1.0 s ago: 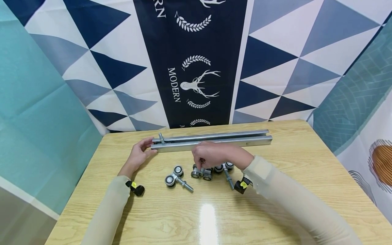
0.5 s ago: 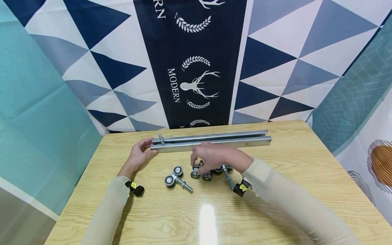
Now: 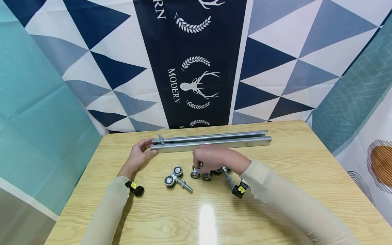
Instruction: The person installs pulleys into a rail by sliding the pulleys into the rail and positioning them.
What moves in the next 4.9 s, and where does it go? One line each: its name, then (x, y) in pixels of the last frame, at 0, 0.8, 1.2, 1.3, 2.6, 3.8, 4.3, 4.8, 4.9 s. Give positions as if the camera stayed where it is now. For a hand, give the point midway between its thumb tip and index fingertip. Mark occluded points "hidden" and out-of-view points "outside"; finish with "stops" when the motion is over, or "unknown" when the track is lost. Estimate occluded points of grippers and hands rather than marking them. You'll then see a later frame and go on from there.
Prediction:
four-wheel metal pulley with bolt: (201, 172) (200, 173) (200, 173) (200, 171) (210, 152) (239, 142) (250, 139) (263, 137) (266, 136)
right hand: (205, 172) (207, 171) (208, 167) (207, 166) (218, 147) (246, 136) (260, 133) (274, 129) (277, 128)

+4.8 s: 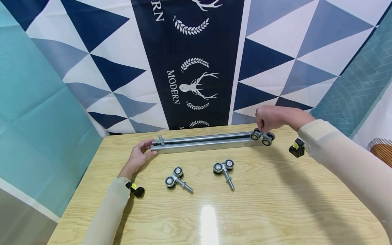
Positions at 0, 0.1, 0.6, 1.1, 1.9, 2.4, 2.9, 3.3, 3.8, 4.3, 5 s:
four-wheel metal pulley with bolt: (262, 137) (265, 136) (275, 133) (280, 132) (280, 139) stops
right hand: (273, 129) (275, 128) (285, 126) (289, 126) (290, 132) (288, 135) (285, 134) (283, 131) (283, 129) (283, 132) (286, 134)

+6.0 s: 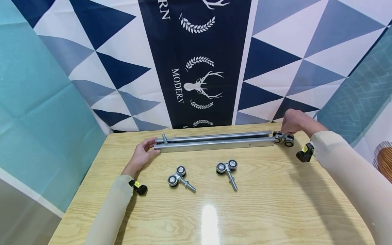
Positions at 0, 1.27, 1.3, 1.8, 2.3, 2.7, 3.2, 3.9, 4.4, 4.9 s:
four-wheel metal pulley with bolt: (284, 138) (276, 138) (275, 138) (270, 137) (265, 136) (265, 136) (266, 133) (264, 134) (257, 134) (245, 135)
right hand: (290, 132) (282, 132) (281, 132) (275, 132) (269, 132) (269, 128) (273, 122) (273, 125) (266, 126) (252, 127)

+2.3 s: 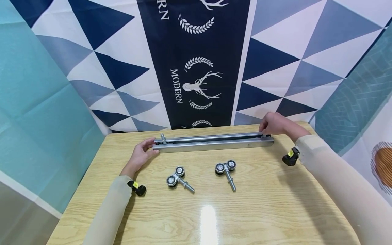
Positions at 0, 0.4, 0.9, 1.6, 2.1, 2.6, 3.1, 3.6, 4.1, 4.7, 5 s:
four-wheel metal pulley with bolt: (264, 137) (264, 136) (265, 134) (263, 134) (256, 134) (243, 136) (227, 136) (212, 137) (199, 138) (190, 139) (190, 139)
right hand: (268, 133) (268, 128) (272, 122) (272, 126) (265, 126) (251, 128) (234, 130) (217, 131) (204, 132) (195, 132) (195, 132)

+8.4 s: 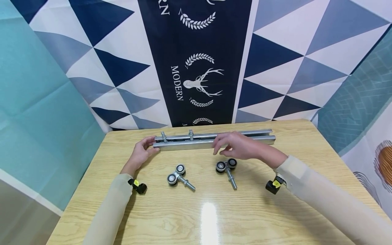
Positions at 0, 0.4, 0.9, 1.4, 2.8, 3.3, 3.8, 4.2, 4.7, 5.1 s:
four-wheel metal pulley with bolt: (228, 169) (228, 169) (228, 169) (228, 169) (227, 168) (226, 166) (225, 164) stops
right hand: (224, 155) (229, 162) (233, 176) (236, 183) (237, 188) (234, 183) (231, 172) (231, 164) (229, 154) (227, 153)

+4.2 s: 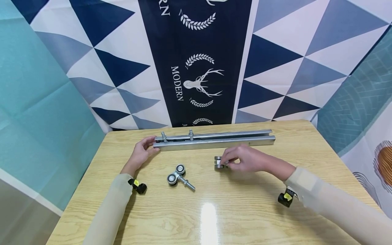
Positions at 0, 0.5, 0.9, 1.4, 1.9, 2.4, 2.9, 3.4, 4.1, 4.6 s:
right hand: (231, 164) (229, 155) (227, 153) (225, 157) (224, 159) (226, 164) (226, 164) (231, 161) (233, 160) (235, 154)

